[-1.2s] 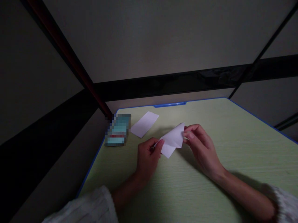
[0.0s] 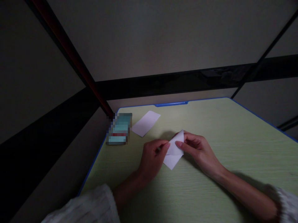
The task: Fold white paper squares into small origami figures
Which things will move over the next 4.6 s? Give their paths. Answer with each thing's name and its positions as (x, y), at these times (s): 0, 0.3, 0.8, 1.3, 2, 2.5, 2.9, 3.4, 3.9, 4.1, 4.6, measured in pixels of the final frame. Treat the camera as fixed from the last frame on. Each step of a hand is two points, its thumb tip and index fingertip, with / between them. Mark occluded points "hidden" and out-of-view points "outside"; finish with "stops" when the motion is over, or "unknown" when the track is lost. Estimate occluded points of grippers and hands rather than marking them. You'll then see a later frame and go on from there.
white origami paper: (174, 151) (174, 151) (177, 143) (175, 142) (180, 151) (182, 147) (177, 147) (178, 141) (178, 151) (177, 149) (176, 148)
left hand: (169, 144)/(172, 149) (169, 144)/(171, 151) (168, 143)/(169, 150) (165, 140)/(167, 147) (172, 148)/(171, 156) (175, 147)/(172, 150) (168, 141)/(164, 153) (173, 142)/(169, 148) (175, 150)/(173, 153) (173, 146)/(171, 149) (172, 147)/(172, 148)
right hand: (176, 143)/(180, 149) (176, 143)/(179, 149) (181, 136)/(182, 141) (187, 134)/(185, 143) (180, 139)/(193, 133) (182, 134)/(181, 139) (184, 131)/(181, 142) (176, 142)/(175, 139) (183, 137)/(184, 138) (180, 146)/(177, 143) (176, 143)/(179, 138)

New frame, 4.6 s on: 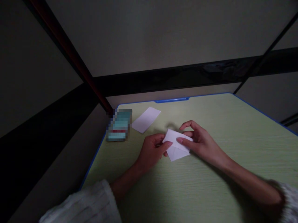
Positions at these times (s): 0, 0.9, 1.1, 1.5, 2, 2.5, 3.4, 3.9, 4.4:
white origami paper: (177, 144) (177, 141) (177, 142) (176, 144) (179, 152) (180, 153) (169, 140) (172, 141) (171, 141)
left hand: (172, 143)/(173, 144) (174, 145)/(176, 146) (174, 142)/(175, 147) (174, 140)/(171, 149) (176, 146)/(173, 154) (176, 146)/(172, 155) (167, 135)/(165, 143) (168, 137)/(168, 144) (170, 138)/(168, 144)
right hand: (177, 139)/(180, 133) (174, 144)/(176, 147) (174, 147)/(175, 147) (171, 151)/(171, 149) (175, 141)/(181, 146) (178, 137)/(180, 146) (174, 139)/(180, 148) (178, 135)/(181, 142) (175, 146)/(183, 154)

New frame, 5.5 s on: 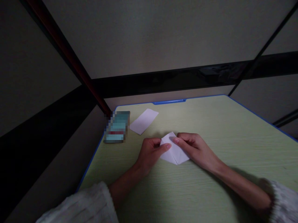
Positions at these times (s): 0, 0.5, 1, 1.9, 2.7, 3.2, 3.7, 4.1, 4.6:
white origami paper: (174, 149) (177, 153) (169, 144) (170, 138) (175, 144) (174, 139) (176, 144) (178, 147) (172, 144)
left hand: (171, 145)/(168, 152) (176, 148)/(169, 157) (168, 141)/(166, 147) (171, 142)/(170, 140) (173, 144)/(172, 139) (168, 138)/(170, 139) (169, 139)/(174, 139) (168, 138)/(177, 136) (167, 139)/(164, 130)
right hand: (171, 139)/(179, 150) (174, 136)/(183, 149) (173, 136)/(182, 149) (175, 139)/(178, 127) (174, 140)/(174, 135) (176, 134)/(173, 143) (175, 137)/(171, 139) (175, 136)/(173, 140) (177, 140)/(174, 135)

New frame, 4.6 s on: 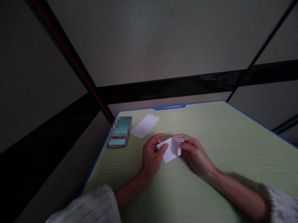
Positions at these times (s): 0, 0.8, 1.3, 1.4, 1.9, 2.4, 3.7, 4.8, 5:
white origami paper: (172, 149) (174, 153) (176, 152) (176, 153) (176, 153) (176, 152) (176, 152) (172, 149) (172, 150)
left hand: (167, 144)/(164, 135) (165, 141)/(172, 143) (172, 147)/(176, 144) (172, 147)/(175, 144) (174, 148)/(174, 148) (173, 147)/(175, 147) (170, 143)/(172, 141) (165, 143)/(166, 137) (167, 143)/(167, 137)
right hand: (177, 144)/(174, 140) (170, 144)/(171, 147) (172, 145)/(174, 137) (174, 146)/(173, 138) (173, 145)/(175, 144) (176, 145)/(175, 142) (182, 150)/(169, 149) (175, 139)/(174, 147) (176, 139)/(176, 146)

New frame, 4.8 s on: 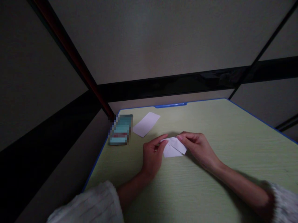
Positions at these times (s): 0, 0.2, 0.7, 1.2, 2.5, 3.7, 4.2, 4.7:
left hand: (166, 140)/(167, 135) (168, 140)/(169, 135) (168, 141)/(167, 135) (170, 141)/(168, 135) (172, 144)/(172, 143) (168, 141)/(171, 143) (169, 141)/(171, 144) (168, 139)/(168, 141)
right hand: (176, 137)/(175, 144) (177, 137)/(177, 144) (174, 140)/(174, 140) (173, 143)/(177, 144) (173, 143)/(176, 145) (173, 141)/(174, 145) (177, 136)/(180, 139) (173, 145)/(177, 134)

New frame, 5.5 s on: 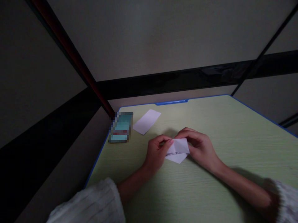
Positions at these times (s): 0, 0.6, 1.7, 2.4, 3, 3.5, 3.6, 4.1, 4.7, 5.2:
white origami paper: (177, 150) (178, 151) (177, 151) (174, 148) (177, 143) (180, 149) stops
left hand: (174, 140)/(175, 145) (174, 141)/(176, 146) (172, 141)/(175, 145) (169, 137)/(172, 139) (173, 140)/(174, 144) (174, 143)/(176, 147) (175, 143)/(175, 145) (175, 142)/(176, 144) (177, 143)/(178, 145) (177, 144)/(178, 146)
right hand: (178, 142)/(176, 143) (181, 143)/(174, 145) (181, 144)/(175, 145) (178, 148)/(167, 144) (180, 142)/(170, 138) (174, 136)/(175, 142) (176, 135)/(176, 141) (177, 134)/(178, 140) (176, 136)/(178, 142) (176, 137)/(179, 142)

